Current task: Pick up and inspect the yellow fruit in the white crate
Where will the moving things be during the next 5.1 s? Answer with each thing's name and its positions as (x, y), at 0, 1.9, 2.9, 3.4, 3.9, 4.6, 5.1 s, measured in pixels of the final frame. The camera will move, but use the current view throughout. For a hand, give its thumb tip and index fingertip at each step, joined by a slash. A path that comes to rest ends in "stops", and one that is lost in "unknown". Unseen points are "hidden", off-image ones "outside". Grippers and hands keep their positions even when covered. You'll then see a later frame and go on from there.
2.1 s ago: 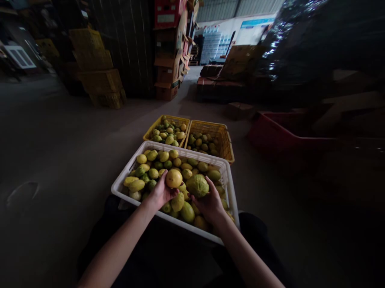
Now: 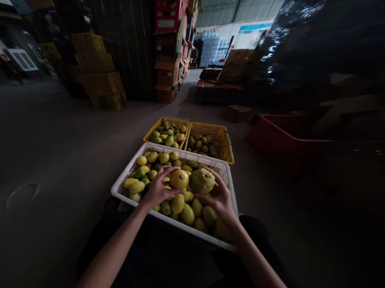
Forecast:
small round yellow lemon: (179, 179) (177, 176) (175, 182) (168, 183) (165, 184) (165, 176) (171, 178)
large bumpy green citrus: hidden (197, 184) (199, 194) (206, 192) (208, 192) (205, 189) (204, 183)
left hand: (185, 191)/(179, 171) (173, 171)/(176, 174) (171, 172)/(177, 176) (162, 174)/(171, 176) (158, 174)/(166, 175) (158, 168)/(167, 166) (164, 172)/(178, 176)

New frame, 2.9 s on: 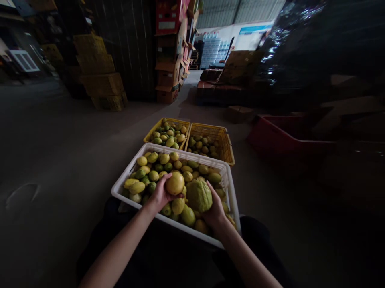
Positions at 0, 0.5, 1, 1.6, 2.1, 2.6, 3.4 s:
small round yellow lemon: (175, 183) (168, 184) (165, 185) (165, 177) (172, 179) (173, 179) (170, 172)
large bumpy green citrus: (199, 195) (206, 194) (208, 193) (205, 191) (205, 184) (203, 182) hidden
left hand: (171, 173)/(177, 176) (163, 174)/(172, 177) (159, 175)/(167, 175) (159, 168)/(167, 167) (165, 172)/(178, 177) (168, 171)/(178, 176) (178, 179)/(170, 165)
right hand: (202, 182)/(194, 185) (209, 183)/(205, 185) (211, 183)/(209, 183) (211, 179)/(203, 175) (210, 180)/(202, 178) (207, 177)/(199, 177) unknown

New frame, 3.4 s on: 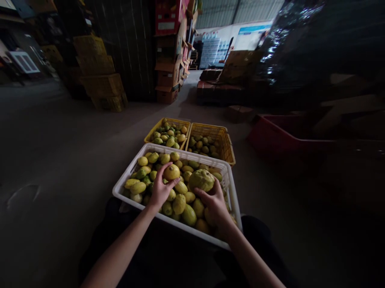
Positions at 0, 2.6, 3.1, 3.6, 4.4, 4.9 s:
ridged yellow-green citrus: hidden hidden hidden hidden (207, 169) (222, 178)
left hand: (179, 179)/(171, 165) (166, 182)/(169, 182) (153, 203)/(155, 200) (160, 205)/(160, 200) (158, 198)/(157, 194) (163, 192)/(164, 194)

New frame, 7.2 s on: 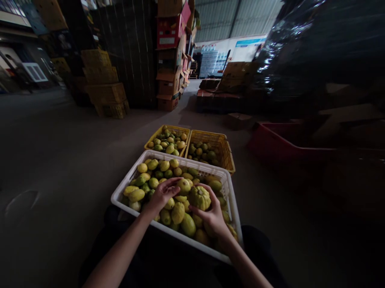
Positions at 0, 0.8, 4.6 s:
ridged yellow-green citrus: (199, 198) (191, 199) (209, 181)
small yellow-green lemon: (183, 186) (176, 187) (185, 170)
left hand: (183, 189)/(182, 180) (176, 182)/(177, 179) (180, 162)/(192, 163)
right hand: (187, 204)/(195, 187) (180, 207)/(186, 188) (211, 174)/(208, 169)

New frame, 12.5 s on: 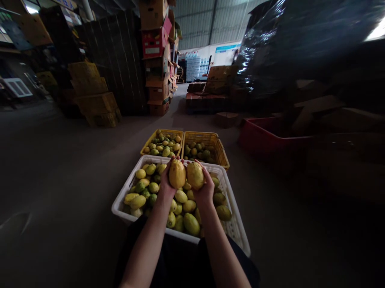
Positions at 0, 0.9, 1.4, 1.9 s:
large ridged golden citrus: (177, 174) (182, 182) (185, 178) (177, 173)
large pale yellow citrus: (195, 175) (205, 188) (205, 181) (195, 175)
left hand: (171, 161)/(173, 155) (177, 166)/(185, 161) (178, 161)/(180, 159) (170, 166)/(173, 163)
right hand: (201, 167)/(199, 163) (208, 188)/(217, 175) (202, 179)/(213, 170) (201, 168)/(200, 168)

